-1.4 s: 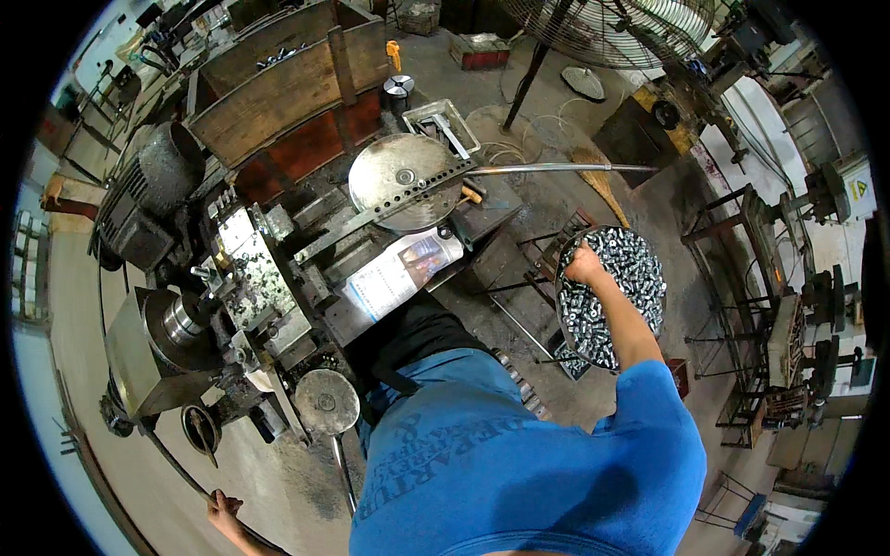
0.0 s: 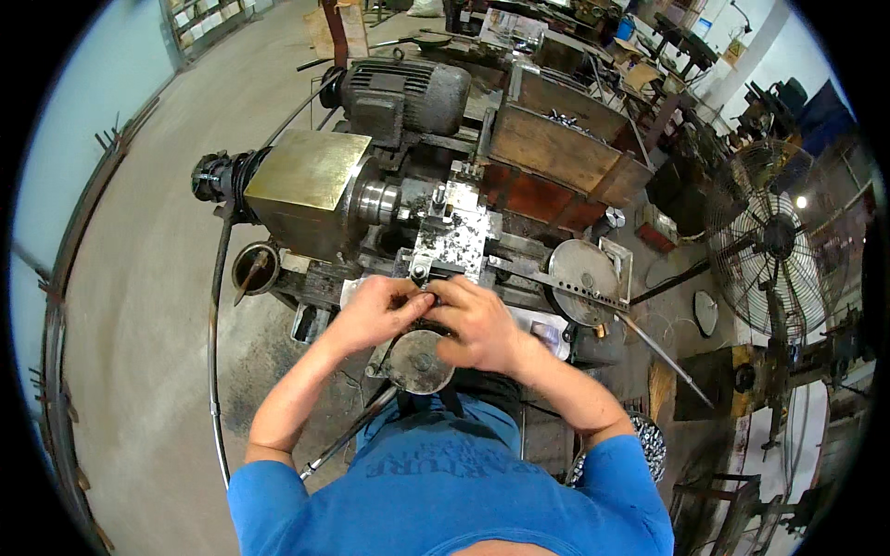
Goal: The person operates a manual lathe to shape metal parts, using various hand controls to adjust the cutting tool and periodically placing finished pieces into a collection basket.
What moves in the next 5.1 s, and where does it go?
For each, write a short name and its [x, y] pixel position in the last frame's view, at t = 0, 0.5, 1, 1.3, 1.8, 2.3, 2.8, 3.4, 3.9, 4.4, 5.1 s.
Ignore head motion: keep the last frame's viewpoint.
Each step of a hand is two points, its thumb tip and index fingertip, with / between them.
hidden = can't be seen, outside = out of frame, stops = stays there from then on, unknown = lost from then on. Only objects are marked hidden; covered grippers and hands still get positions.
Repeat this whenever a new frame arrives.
long dark chuck clamping lever: [214, 341] [214, 341] [182, 327] [178, 302] [179, 322] [179, 322] [179, 322] [179, 322] [179, 322] [193, 326] [212, 301]
shiny steel carriage feed lever: [665, 357] [665, 357] [665, 357] [665, 357] [665, 357] [634, 380] [603, 414] [662, 358] stops
lathe tool carriage: [453, 236] [453, 236] [453, 236] [453, 236] [453, 236] [435, 249] [433, 248] [437, 248] [454, 246] stops
small cylindrical metal part: [421, 289] [413, 206] [418, 203] [423, 203] [390, 215] [390, 215] [390, 215] [390, 215] [390, 215] [384, 210] hidden
left hand: [425, 305]/[418, 304] [209, 346]/[198, 332] [181, 347]/[178, 345] [181, 311]/[173, 303] [288, 326]/[289, 318] [270, 374]/[265, 368] [277, 362]/[272, 355] [303, 325]/[289, 321] [300, 337]/[290, 331] [209, 326]/[198, 333] [220, 315]/[218, 316]
right hand: [445, 340]/[438, 312] [413, 233]/[416, 220] [399, 215]/[406, 207] [420, 216]/[421, 206] [622, 316]/[626, 303] [634, 395]/[643, 392] [592, 425]/[605, 422] [641, 355]/[660, 339] [587, 293]/[599, 266] [402, 235]/[402, 226] [538, 203]/[542, 159]

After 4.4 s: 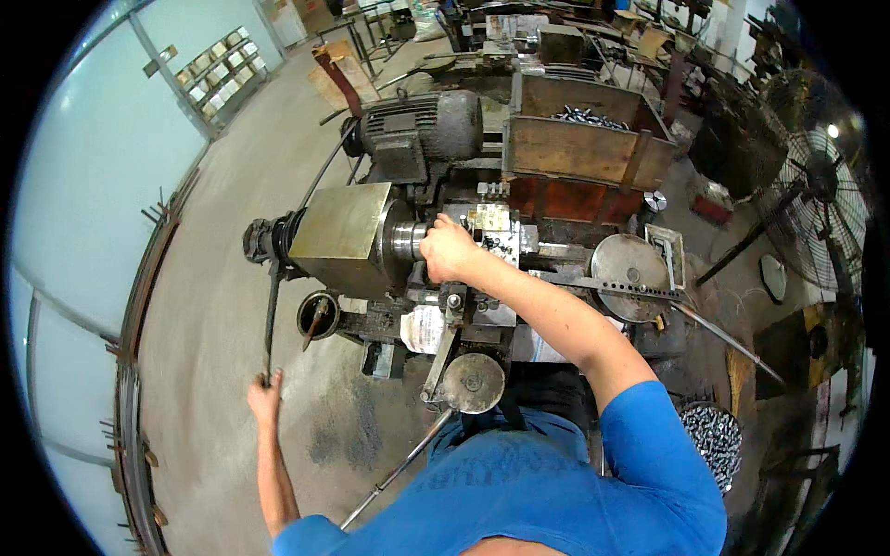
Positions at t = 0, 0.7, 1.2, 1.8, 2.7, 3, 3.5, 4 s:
long dark chuck clamping lever: [267, 373] [280, 350] [288, 327] [289, 361] [289, 361] [289, 361] [284, 392] [251, 372]
small cylindrical metal part: hidden hidden hidden [703, 402] [449, 312] [436, 241] stops
left hand: [282, 372]/[273, 378] [290, 361]/[289, 362] [294, 362]/[292, 359] [278, 369]/[270, 361] [451, 327]/[447, 318] [295, 355]/[285, 339] [281, 401]/[272, 399] [308, 367]/[298, 359]
right hand: [442, 266]/[442, 258] [557, 211]/[548, 167] [693, 424]/[697, 420] [695, 409]/[695, 404] [484, 343]/[477, 320] [456, 266]/[455, 252] [439, 249]/[447, 240] [484, 256]/[480, 238]

